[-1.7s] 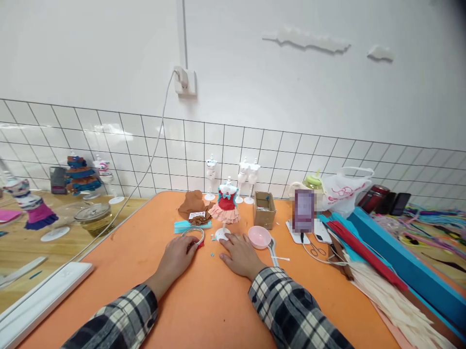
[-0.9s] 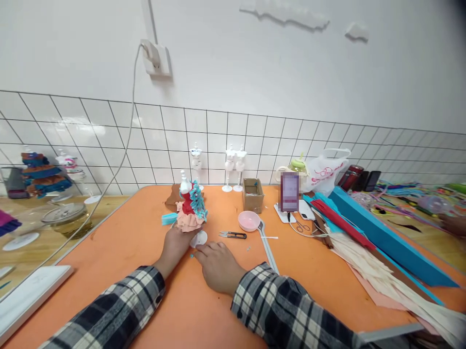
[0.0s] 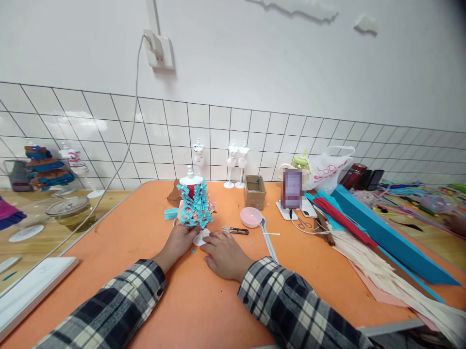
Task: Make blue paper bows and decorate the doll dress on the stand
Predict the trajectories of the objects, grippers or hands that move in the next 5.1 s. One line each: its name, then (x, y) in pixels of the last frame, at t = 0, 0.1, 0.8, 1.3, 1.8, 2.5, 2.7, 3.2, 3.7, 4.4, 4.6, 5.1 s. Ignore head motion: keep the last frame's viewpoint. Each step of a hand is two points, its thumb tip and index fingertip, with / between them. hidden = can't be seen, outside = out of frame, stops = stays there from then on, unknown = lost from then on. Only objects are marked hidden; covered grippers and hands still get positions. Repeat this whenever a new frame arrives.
doll dress on white mannequin stand: (193, 206) (193, 206) (193, 206) (197, 207) (190, 201) (190, 199) (192, 201) (195, 204) (214, 195) (215, 192) stops
light blue crepe paper sheet: (170, 214) (170, 214) (170, 214) (170, 214) (170, 214) (170, 214) (170, 214) (170, 214) (170, 214) (170, 214) (190, 207) (180, 208)
left hand: (199, 227)/(202, 232) (200, 227)/(203, 231) (201, 227)/(202, 233) (204, 223)/(203, 215) (204, 224)/(205, 229) (203, 222)/(206, 223) (205, 225)/(206, 228) (205, 223)/(203, 218) (218, 216)/(214, 218) (209, 214)/(210, 211) (182, 211)/(184, 200) (168, 208)/(169, 204)
right hand: (205, 260)/(200, 249) (205, 260)/(201, 250) (205, 259)/(200, 251) (203, 261)/(200, 245) (203, 265)/(196, 246) (204, 264)/(195, 250) (205, 263)/(196, 250) (205, 259)/(206, 243) (214, 238)/(216, 229) (218, 238)/(217, 225) (233, 235)/(228, 228) (240, 238)/(236, 231)

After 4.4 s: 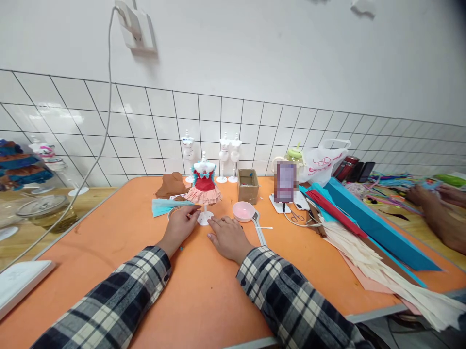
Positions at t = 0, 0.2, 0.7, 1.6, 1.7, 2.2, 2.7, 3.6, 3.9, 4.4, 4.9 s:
light blue crepe paper sheet: (166, 207) (177, 204) (168, 205) (145, 190) (175, 216) (209, 262) (212, 268) (206, 263) (209, 263) (208, 260) (208, 251)
left hand: (199, 210)/(201, 207) (171, 207)/(173, 196) (156, 205)/(157, 201) (127, 202)/(128, 203) (156, 216)/(156, 215) (182, 247)/(201, 236) (203, 258)/(205, 256) (199, 248)/(204, 251) (203, 257)/(204, 256) (205, 256)/(207, 250) (199, 252)/(204, 249)
right hand: (209, 235)/(208, 221) (225, 231)/(220, 224) (231, 233)/(228, 227) (232, 233)/(227, 227) (230, 228)/(226, 225) (217, 256)/(219, 242) (222, 255)/(227, 246) (224, 250)/(218, 243) (231, 245)/(223, 247) (221, 252)/(220, 240) (222, 246)/(221, 244)

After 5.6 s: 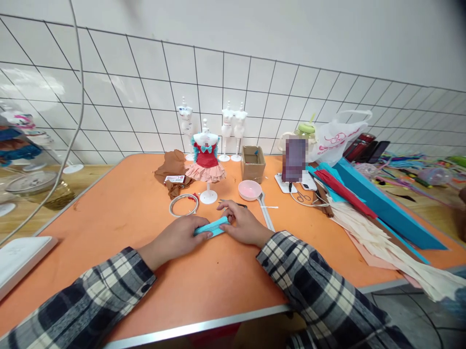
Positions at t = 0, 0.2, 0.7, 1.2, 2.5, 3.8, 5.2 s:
light blue crepe paper sheet: (213, 228) (210, 220) (196, 224) (193, 225) (194, 227) (199, 227) (202, 231)
black thread snips: (230, 204) (231, 201) (235, 211) (220, 220) (216, 222) stops
left hand: (212, 233)/(207, 236) (213, 227)/(209, 230) (208, 218)/(204, 226) (205, 221)/(201, 226) (211, 219)/(209, 225) (211, 219)/(213, 228) (211, 224)/(211, 233)
right hand: (222, 228)/(217, 212) (230, 208)/(227, 199) (239, 215)/(236, 211) (222, 216)/(220, 229) (219, 219)/(217, 231) stops

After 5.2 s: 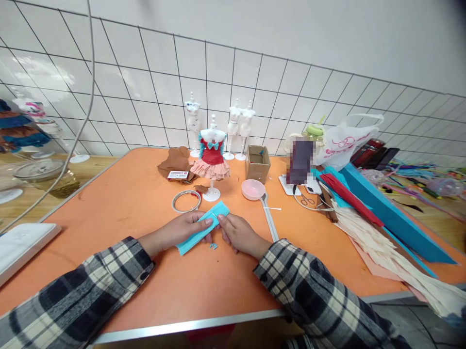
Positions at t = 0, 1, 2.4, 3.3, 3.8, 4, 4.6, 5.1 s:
left hand: (214, 221)/(213, 230) (214, 215)/(214, 223) (214, 215)/(215, 221) (215, 216)/(215, 224) stops

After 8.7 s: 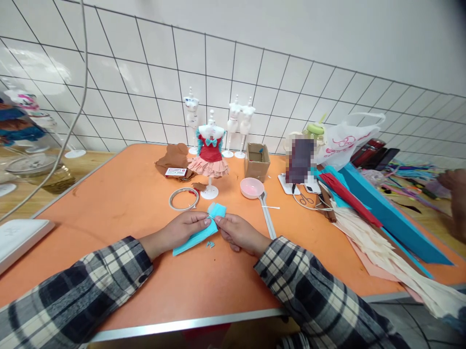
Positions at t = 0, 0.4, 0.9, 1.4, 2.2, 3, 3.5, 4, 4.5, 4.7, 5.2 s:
light blue crepe paper sheet: (197, 236) (198, 235) (197, 236) (148, 197) (145, 204) (161, 196) (159, 189) (154, 191) (154, 191) (150, 191) (117, 186)
black thread snips: (217, 221) (218, 222) (218, 221) (237, 211) (186, 208) (183, 213) (234, 202) (236, 202) (233, 207) (233, 208) (228, 211)
coil of silver wire: (183, 199) (183, 199) (183, 199) (183, 199) (174, 195) (168, 201) (163, 198) (163, 197) (163, 197) (162, 194) (129, 189)
small square of light blue paper: (217, 210) (218, 211) (217, 210) (227, 202) (227, 202) (227, 202) (226, 203) (226, 203) (226, 206) (225, 208) (220, 210)
tiny blue paper scraps: (210, 244) (210, 244) (210, 244) (210, 244) (210, 244) (210, 244) (210, 244) (210, 232) hidden hidden hidden
left hand: (213, 222)/(212, 231) (213, 221)/(209, 232) (213, 221)/(209, 232) (155, 180)/(159, 177) (151, 194)/(146, 195) (161, 186)/(159, 187) (160, 190)/(159, 192) (205, 231)/(207, 235) (203, 242)/(215, 238) (188, 206)/(190, 203) (167, 189)/(160, 180)
right hand: (214, 217)/(221, 229) (214, 217)/(221, 229) (216, 213)/(220, 227) (232, 215)/(235, 205) (186, 212)/(183, 209) (184, 213)/(180, 211) (231, 203)/(225, 198) (236, 205)/(230, 201) (232, 210)/(227, 206) (230, 212)/(229, 209) (225, 214)/(225, 207)

